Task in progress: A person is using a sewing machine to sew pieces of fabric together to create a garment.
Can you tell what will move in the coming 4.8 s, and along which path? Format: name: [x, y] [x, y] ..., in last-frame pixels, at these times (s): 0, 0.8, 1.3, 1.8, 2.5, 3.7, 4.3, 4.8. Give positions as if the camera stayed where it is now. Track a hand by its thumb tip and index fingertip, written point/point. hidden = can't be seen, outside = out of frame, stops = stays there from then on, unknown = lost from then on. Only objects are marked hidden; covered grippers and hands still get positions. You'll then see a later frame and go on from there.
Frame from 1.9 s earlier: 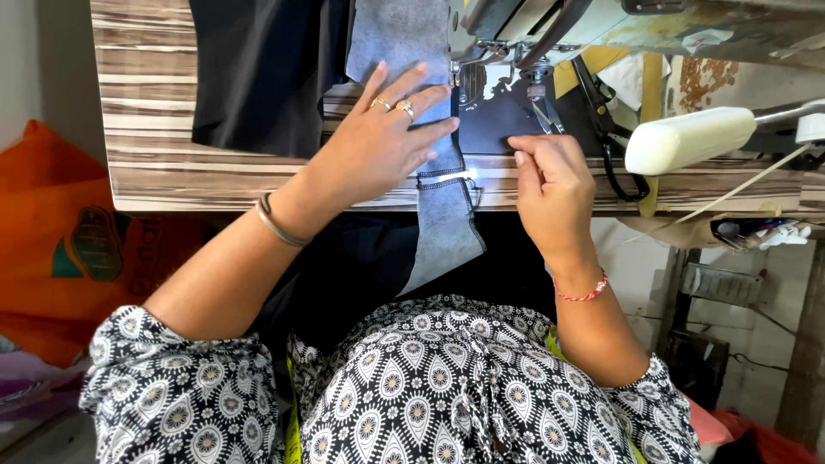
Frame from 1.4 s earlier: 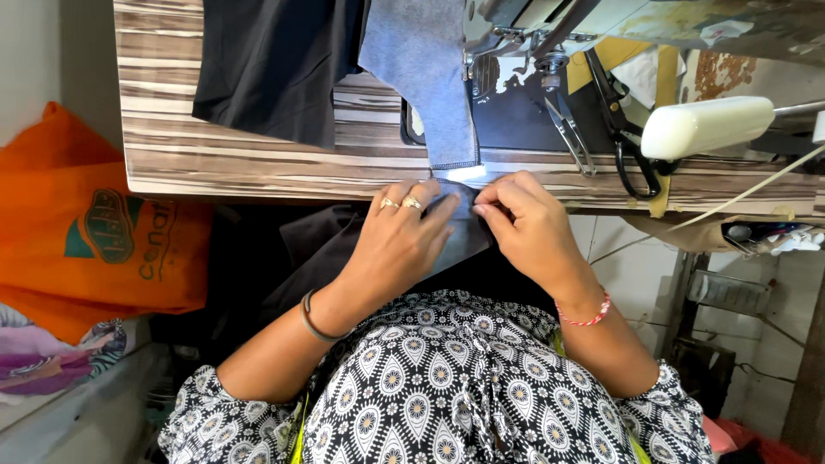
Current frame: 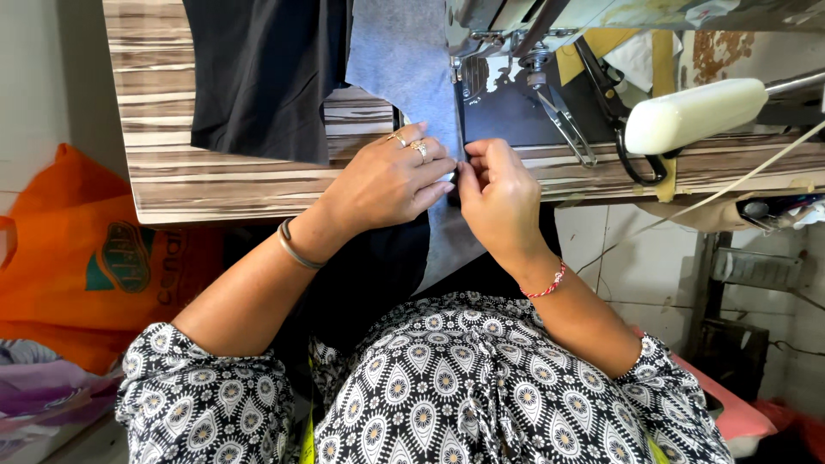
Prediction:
black garment with blue-grey facing: [415, 90] [418, 92] [416, 82] [411, 71] [420, 75] [445, 148] [446, 144] [450, 144]
left hand: [454, 179]/[449, 165] [456, 192]/[459, 154] [454, 209]/[460, 164] [452, 182]/[457, 141] [450, 168]/[452, 133] [440, 118]/[443, 104] [437, 100]/[444, 88] [435, 93]/[445, 81]
right hand: [462, 162]/[470, 153] [469, 174]/[463, 173] [490, 141]/[473, 129] [485, 115]/[464, 99] [494, 122]/[465, 123] [489, 116]/[462, 92] [494, 113]/[463, 84] [500, 109]/[470, 88]

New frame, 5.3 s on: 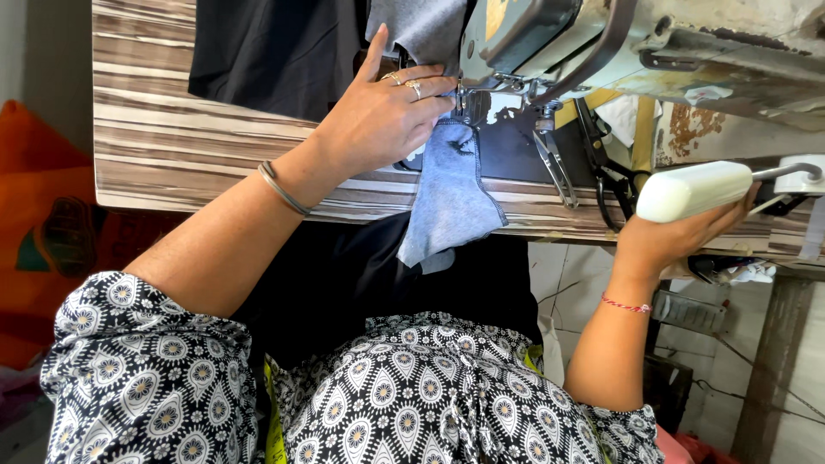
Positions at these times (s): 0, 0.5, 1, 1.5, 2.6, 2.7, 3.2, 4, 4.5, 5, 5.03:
black garment with blue-grey facing: [445, 174] [448, 175] [457, 194] [453, 198] [451, 202] [451, 202] [457, 185] [446, 191] [440, 211] [433, 214] [433, 214]
metal thread snips: [556, 165] [556, 165] [548, 148] [493, 150] [476, 138] [476, 138] [534, 129] [569, 141] stops
left hand: [437, 114]/[451, 105] [444, 119]/[448, 107] [466, 142]/[451, 142] [462, 139]/[446, 146] [452, 153]/[442, 158] [453, 152]/[443, 157] [403, 136]/[394, 139] [438, 165]/[444, 131] [443, 169]/[453, 138] [452, 165]/[455, 139] [451, 163]/[454, 141]
right hand: [679, 174]/[749, 183] [697, 216]/[765, 184] [551, 168]/[553, 154] [489, 158]/[509, 146] [473, 147]/[487, 136] [474, 146]/[488, 136] [524, 135]/[545, 122] [458, 240]/[469, 248] [472, 212]/[479, 199] [469, 203]/[468, 161] [469, 202]/[467, 160]

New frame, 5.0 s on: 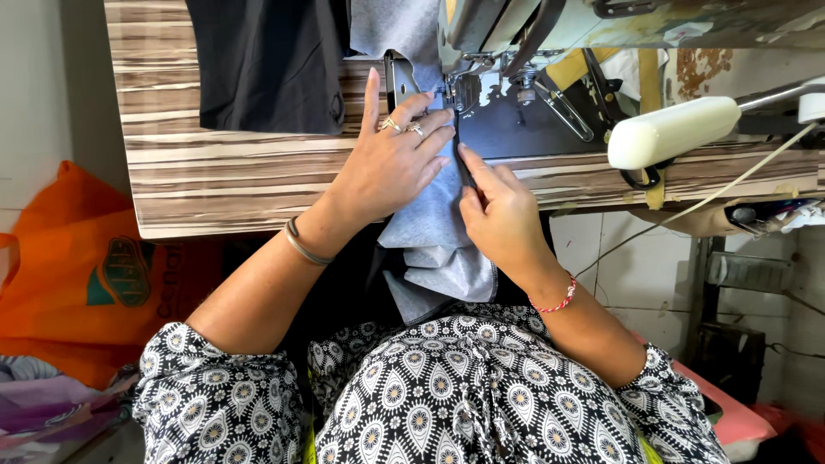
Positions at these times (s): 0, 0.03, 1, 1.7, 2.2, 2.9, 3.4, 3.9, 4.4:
black garment with blue-grey facing: [436, 206] [436, 206] [433, 202] [429, 191] [428, 189] [431, 185] [431, 184] [432, 188] [432, 206]
left hand: [448, 155]/[447, 129] [447, 154]/[446, 131] [443, 150]/[453, 131] [440, 137]/[452, 115] [438, 137]/[450, 114] [439, 126]/[449, 108] [438, 125]/[449, 107] [440, 127]/[451, 111] [438, 183]/[448, 143]
right hand: [472, 190]/[464, 148] [471, 189]/[463, 148] [481, 146]/[458, 118] [483, 133]/[461, 105] [480, 130]/[459, 103] [582, 141]/[569, 122] [726, 159]/[760, 127] [696, 161]/[744, 129] [469, 218]/[475, 189]

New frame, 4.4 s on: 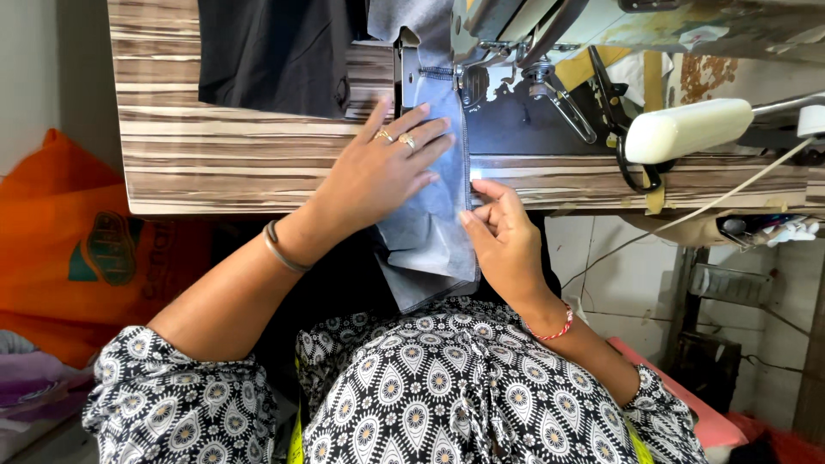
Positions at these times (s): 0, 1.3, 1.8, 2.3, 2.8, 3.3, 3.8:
black garment with blue-grey facing: [432, 200] [429, 218] [426, 206] [422, 189] [418, 178] [389, 143] [390, 135]
left hand: [439, 177]/[452, 137] [444, 195]/[459, 163] [443, 172]/[458, 140] [446, 142]/[456, 114] [380, 208]/[351, 149] [454, 193]/[455, 157] [461, 204]/[474, 158]
right hand: [468, 214]/[476, 186] [490, 145]/[470, 120] [484, 125]/[462, 96] [490, 132]/[466, 97] [472, 239]/[481, 206] [472, 240]/[470, 202] [477, 238]/[468, 206]

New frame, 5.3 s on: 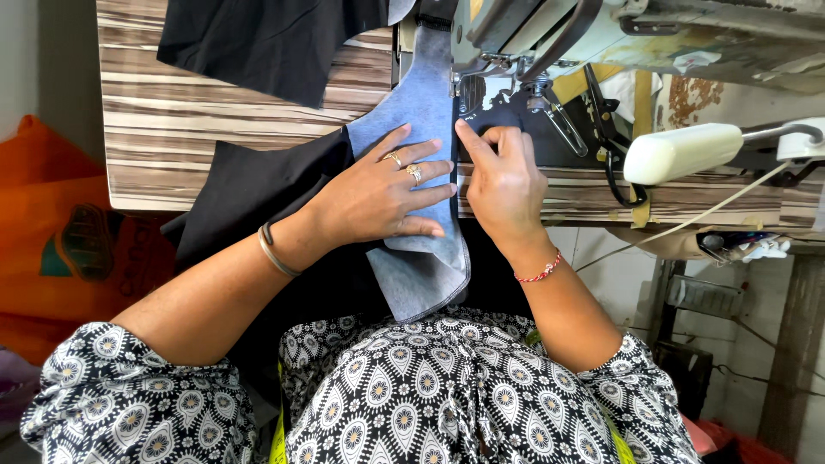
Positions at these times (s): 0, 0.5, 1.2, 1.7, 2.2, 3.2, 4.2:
black garment with blue-grey facing: [374, 135] [373, 116] [397, 190] [384, 183] [412, 113] [400, 91] [407, 97]
left hand: [444, 239]/[449, 190] [446, 203]/[451, 161] [440, 167]/[449, 130] [433, 177]/[458, 111] [423, 186]/[421, 132] [413, 186]/[415, 117] [417, 187]/[418, 120]
right hand: [482, 148]/[461, 126] [480, 136]/[460, 108] [467, 134]/[470, 119] [485, 159]/[479, 143] [506, 160]/[490, 152] [437, 235]/[444, 238] [437, 243]/[446, 247]

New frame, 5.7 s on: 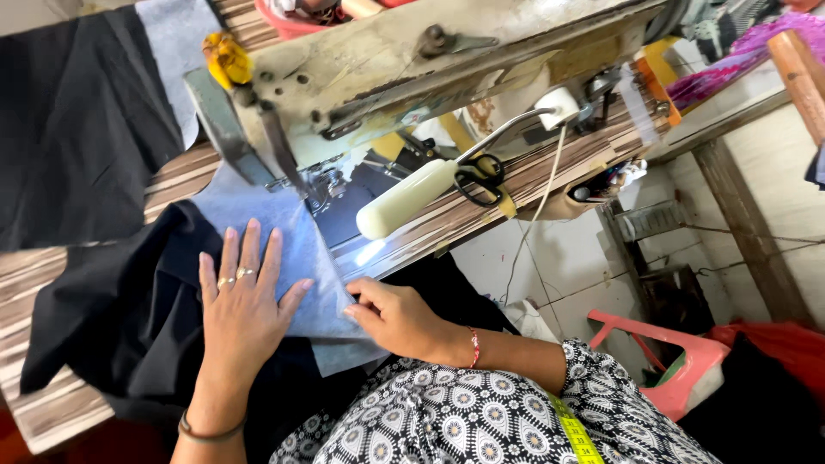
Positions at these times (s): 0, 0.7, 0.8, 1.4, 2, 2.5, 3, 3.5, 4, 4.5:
black garment with blue-grey facing: [239, 226] [230, 256] [231, 260] [229, 265] [227, 265] [220, 244] [210, 225] [238, 266] [233, 267] [226, 264]
left hand: [309, 284]/[277, 234] [335, 285]/[324, 246] [335, 285]/[324, 247] [346, 294]/[332, 251] [346, 309]/[335, 263] [331, 280]/[321, 236] [318, 268]/[314, 217] [341, 290]/[328, 249] [345, 300]/[337, 258] [344, 309]/[337, 261]
right hand: [350, 310]/[348, 296] [365, 303]/[345, 275] [365, 303]/[343, 278] [366, 300]/[344, 280] [334, 214]/[316, 212] [337, 213]/[310, 203] [344, 270]/[348, 252] [368, 308]/[353, 280] [359, 309]/[341, 286] [344, 251]/[337, 241]

